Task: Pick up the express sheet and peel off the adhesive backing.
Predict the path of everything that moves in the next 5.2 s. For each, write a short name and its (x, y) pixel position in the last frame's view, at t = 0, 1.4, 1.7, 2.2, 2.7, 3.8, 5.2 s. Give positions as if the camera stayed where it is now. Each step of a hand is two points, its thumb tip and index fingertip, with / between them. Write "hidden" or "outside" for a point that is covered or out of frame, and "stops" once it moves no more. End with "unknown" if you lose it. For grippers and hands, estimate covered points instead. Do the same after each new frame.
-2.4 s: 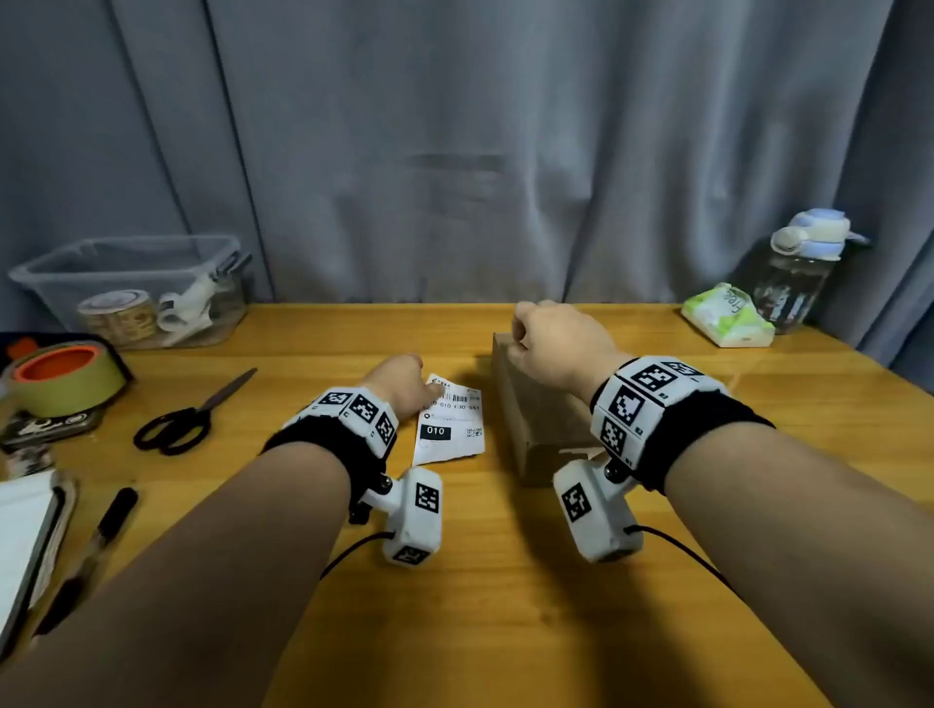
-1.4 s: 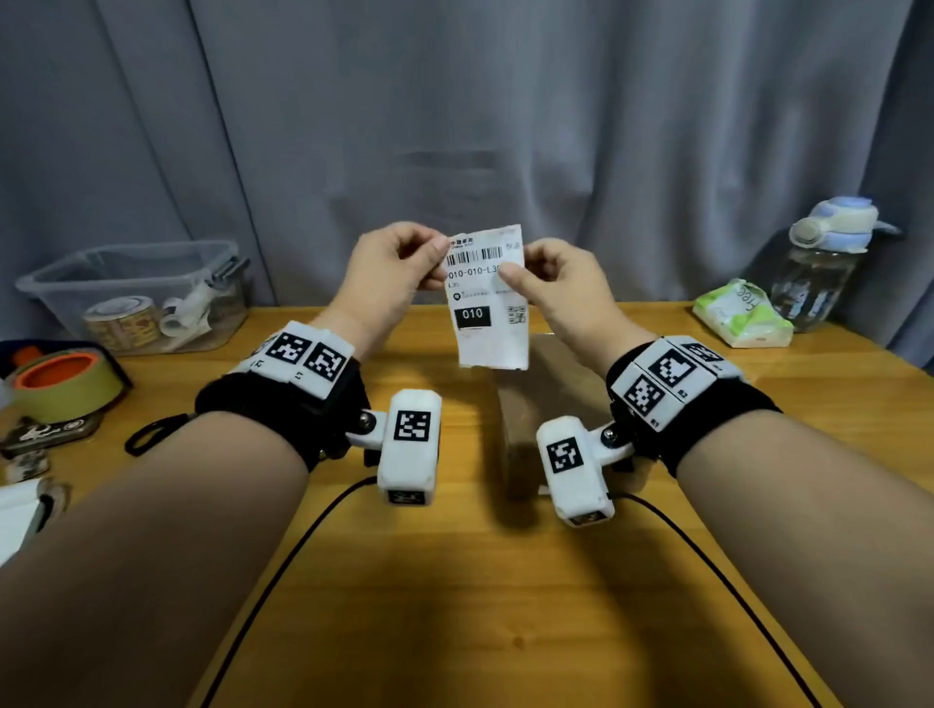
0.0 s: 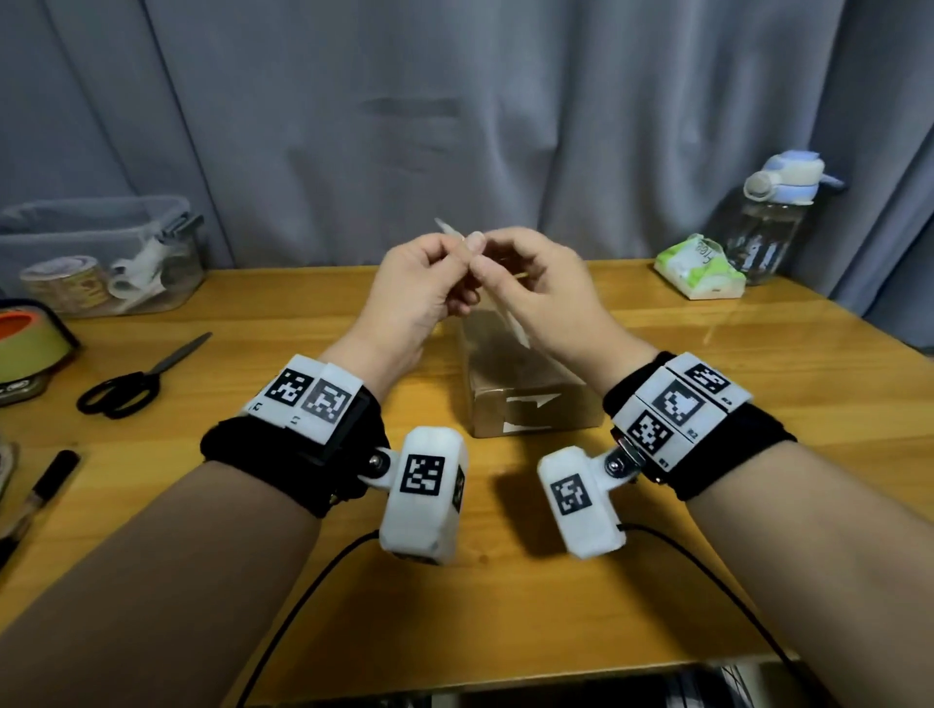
white printed express label: (489, 285) (459, 241) (470, 227) (456, 240) (459, 243) (478, 248) (488, 233)
left hand: (476, 236)/(481, 264) (471, 248)/(480, 257) (473, 252)/(481, 259) (481, 254)/(482, 263) (480, 265)/(482, 270) (503, 275)/(494, 279) (465, 225)/(465, 231)
right hand: (476, 260)/(467, 244) (491, 272)/(479, 242) (485, 278)/(482, 243) (483, 262)/(480, 253) (486, 270)/(477, 269) (497, 267)/(489, 276) (491, 230)/(495, 235)

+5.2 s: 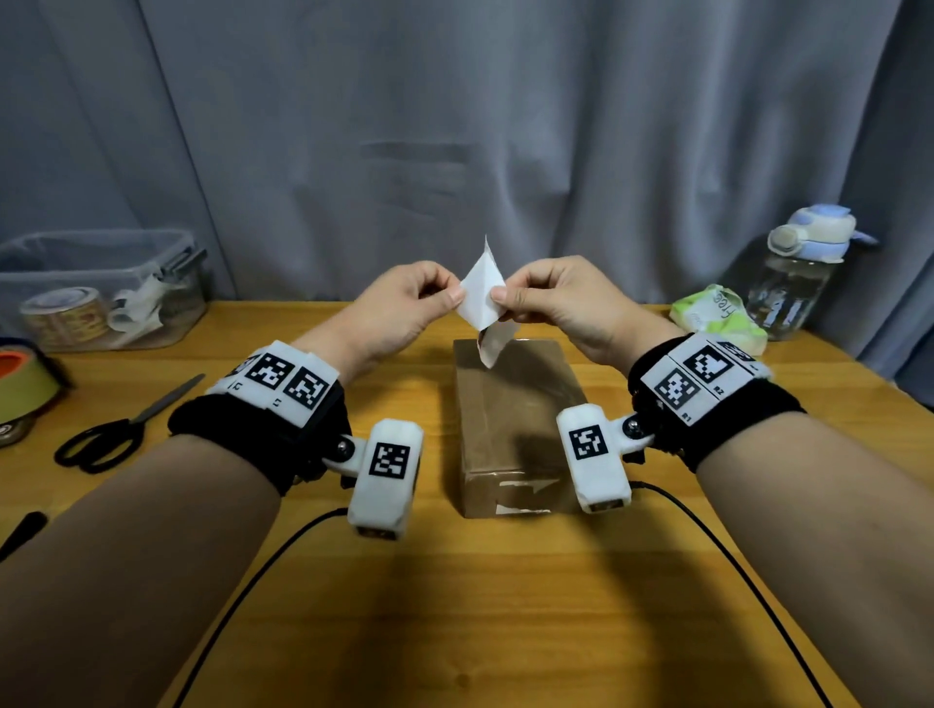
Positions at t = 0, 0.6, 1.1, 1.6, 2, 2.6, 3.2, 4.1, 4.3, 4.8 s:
white printed express label: (487, 299) (484, 315) (487, 328) (481, 313) (474, 312) (503, 301) (522, 303) (514, 283) stops
white backing paper: hidden hidden hidden (454, 312) (440, 314) (453, 302) (474, 296) (469, 284) (464, 282) (450, 299)
left hand: (464, 288)/(463, 297) (484, 282)/(481, 291) (487, 290)/(495, 298) (444, 310)/(447, 316) (430, 316)/(429, 323) (426, 299)/(433, 320) (498, 312)/(491, 292) (472, 299)/(440, 279) (456, 287)/(422, 263) (427, 298)/(415, 274)
right hand: (491, 297)/(495, 303) (488, 291)/(474, 284) (489, 279)/(486, 296) (505, 282)/(496, 301) (503, 283)/(495, 299) (539, 280)/(529, 298) (555, 269)/(541, 300) (535, 298)/(540, 313) (541, 292)/(552, 306) (540, 298)/(537, 295)

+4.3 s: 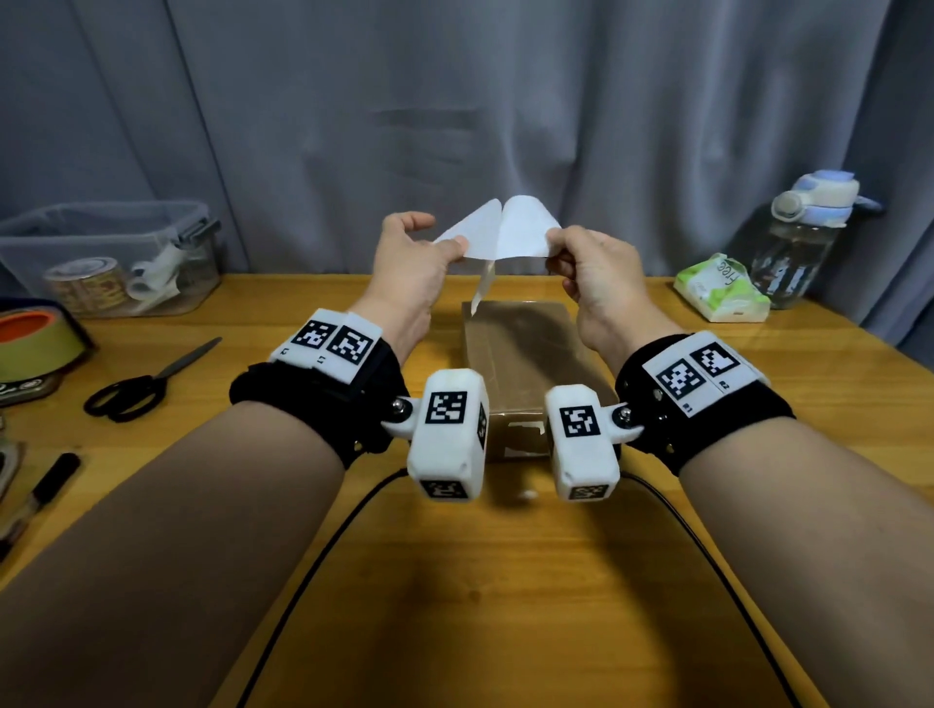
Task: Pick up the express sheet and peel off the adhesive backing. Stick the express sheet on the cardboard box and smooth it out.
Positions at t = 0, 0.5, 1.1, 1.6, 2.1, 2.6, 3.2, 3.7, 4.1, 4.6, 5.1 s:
white printed express label: (521, 231) (519, 238) (518, 270) (518, 261) (528, 252) (529, 244) (532, 242) (575, 230) (541, 251) (519, 285) (528, 264)
white backing paper: (473, 234) (460, 251) (468, 268) (467, 279) (467, 277) (458, 274) (442, 277) (403, 293) (426, 307) (416, 390) (416, 390)
left hand: (465, 237)/(433, 215) (437, 250)/(426, 226) (453, 254)/(435, 214) (487, 250)/(472, 253) (468, 250)/(462, 259) (452, 252)/(441, 257) (428, 263)/(413, 265) (385, 270)/(371, 270) (427, 308)/(423, 304) (462, 330)/(432, 301) (506, 277)/(494, 257)
right hand: (548, 242)/(558, 251) (547, 246)/(544, 241) (528, 246)/(527, 233) (528, 243)/(531, 247) (545, 234)/(548, 257) (560, 220)/(562, 245) (577, 208)/(574, 234) (607, 207)/(607, 228) (563, 213)/(555, 237) (539, 231)/(524, 274) (547, 215)/(534, 266)

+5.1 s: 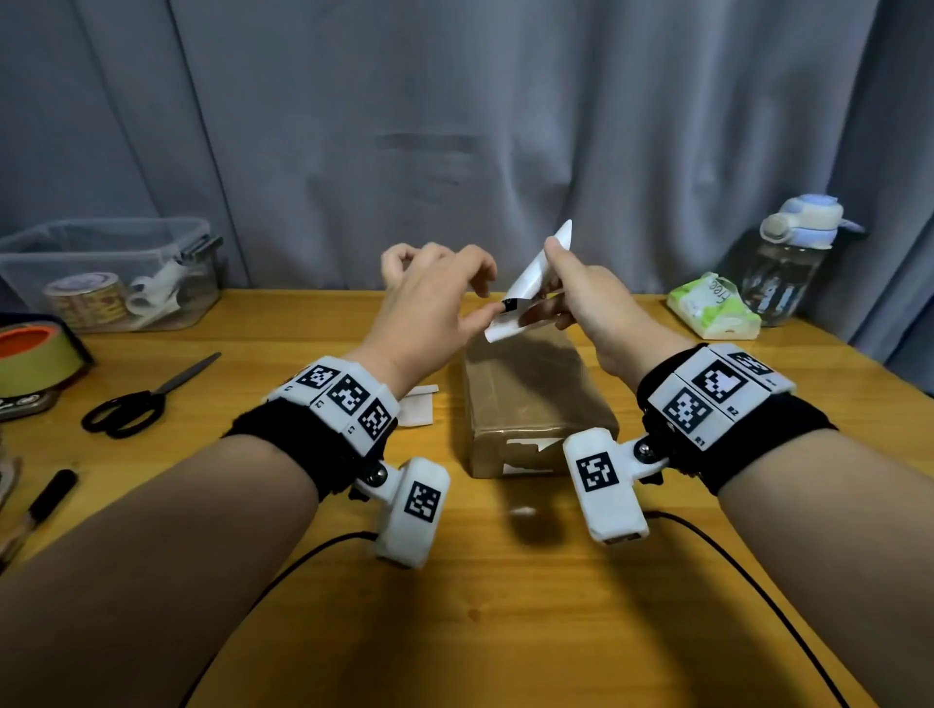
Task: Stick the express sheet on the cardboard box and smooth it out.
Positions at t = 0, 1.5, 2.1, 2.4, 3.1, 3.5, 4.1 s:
white printed express label: (527, 285) (525, 349) (527, 350) (526, 354) (531, 353) (530, 357) (532, 366)
left hand: (506, 297)/(494, 278) (501, 340)/(498, 337) (514, 339)/(512, 340) (516, 343)/(514, 339) (521, 354)/(489, 331) (529, 367)/(489, 310) (536, 381)/(501, 304)
right hand: (545, 237)/(532, 287) (550, 390)/(550, 387) (552, 385)/(557, 382) (551, 387)/(554, 385) (576, 345)/(581, 355) (561, 348)/(563, 350) (570, 359)/(562, 359)

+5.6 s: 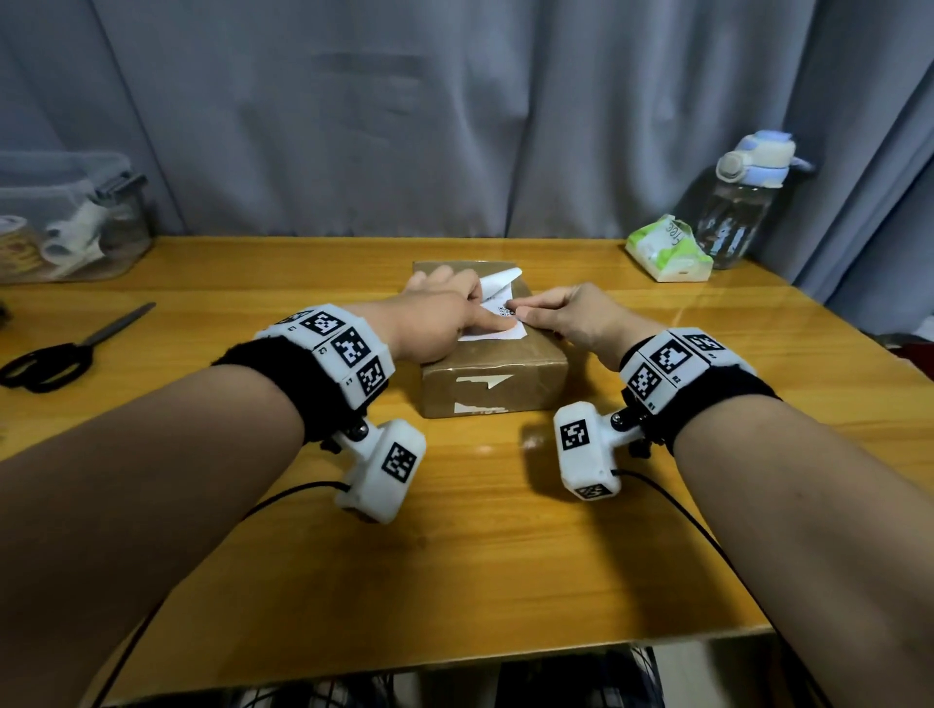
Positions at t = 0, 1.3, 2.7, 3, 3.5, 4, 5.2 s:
left hand: (521, 327)/(490, 325) (468, 340)/(490, 333) (473, 343)/(470, 333) (469, 322)/(463, 298) (479, 311)/(476, 287) (481, 315)/(461, 273) (460, 318)/(427, 260)
right hand: (517, 309)/(510, 301) (497, 336)/(488, 335) (478, 310)/(461, 296) (498, 325)/(481, 323) (490, 317)/(465, 304) (479, 297)/(463, 283) (470, 269)/(461, 264)

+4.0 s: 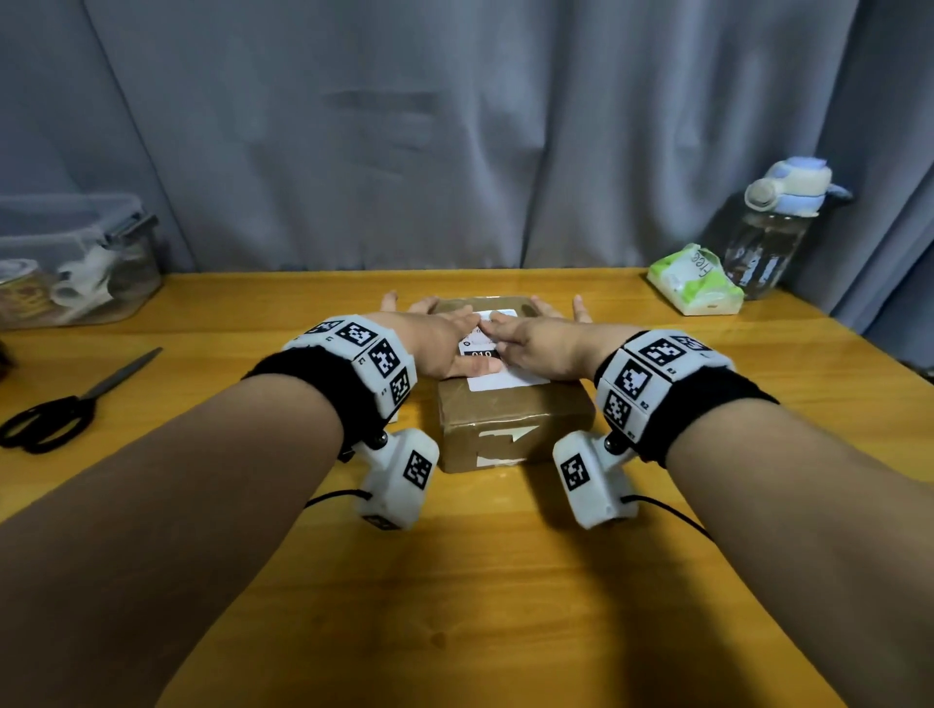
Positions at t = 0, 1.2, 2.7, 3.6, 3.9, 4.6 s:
white printed express label: (499, 350) (496, 348) (502, 346) (498, 353) (498, 355) (478, 329)
left hand: (500, 365)/(477, 315) (478, 368)/(442, 301) (498, 358)/(468, 313) (496, 390)/(462, 320) (491, 402)/(457, 320) (475, 358)/(462, 296)
right hand: (497, 343)/(480, 326) (488, 314)/(478, 305) (532, 366)/(528, 327) (496, 375)/(508, 328) (510, 395)/(521, 330) (472, 316)/(475, 293)

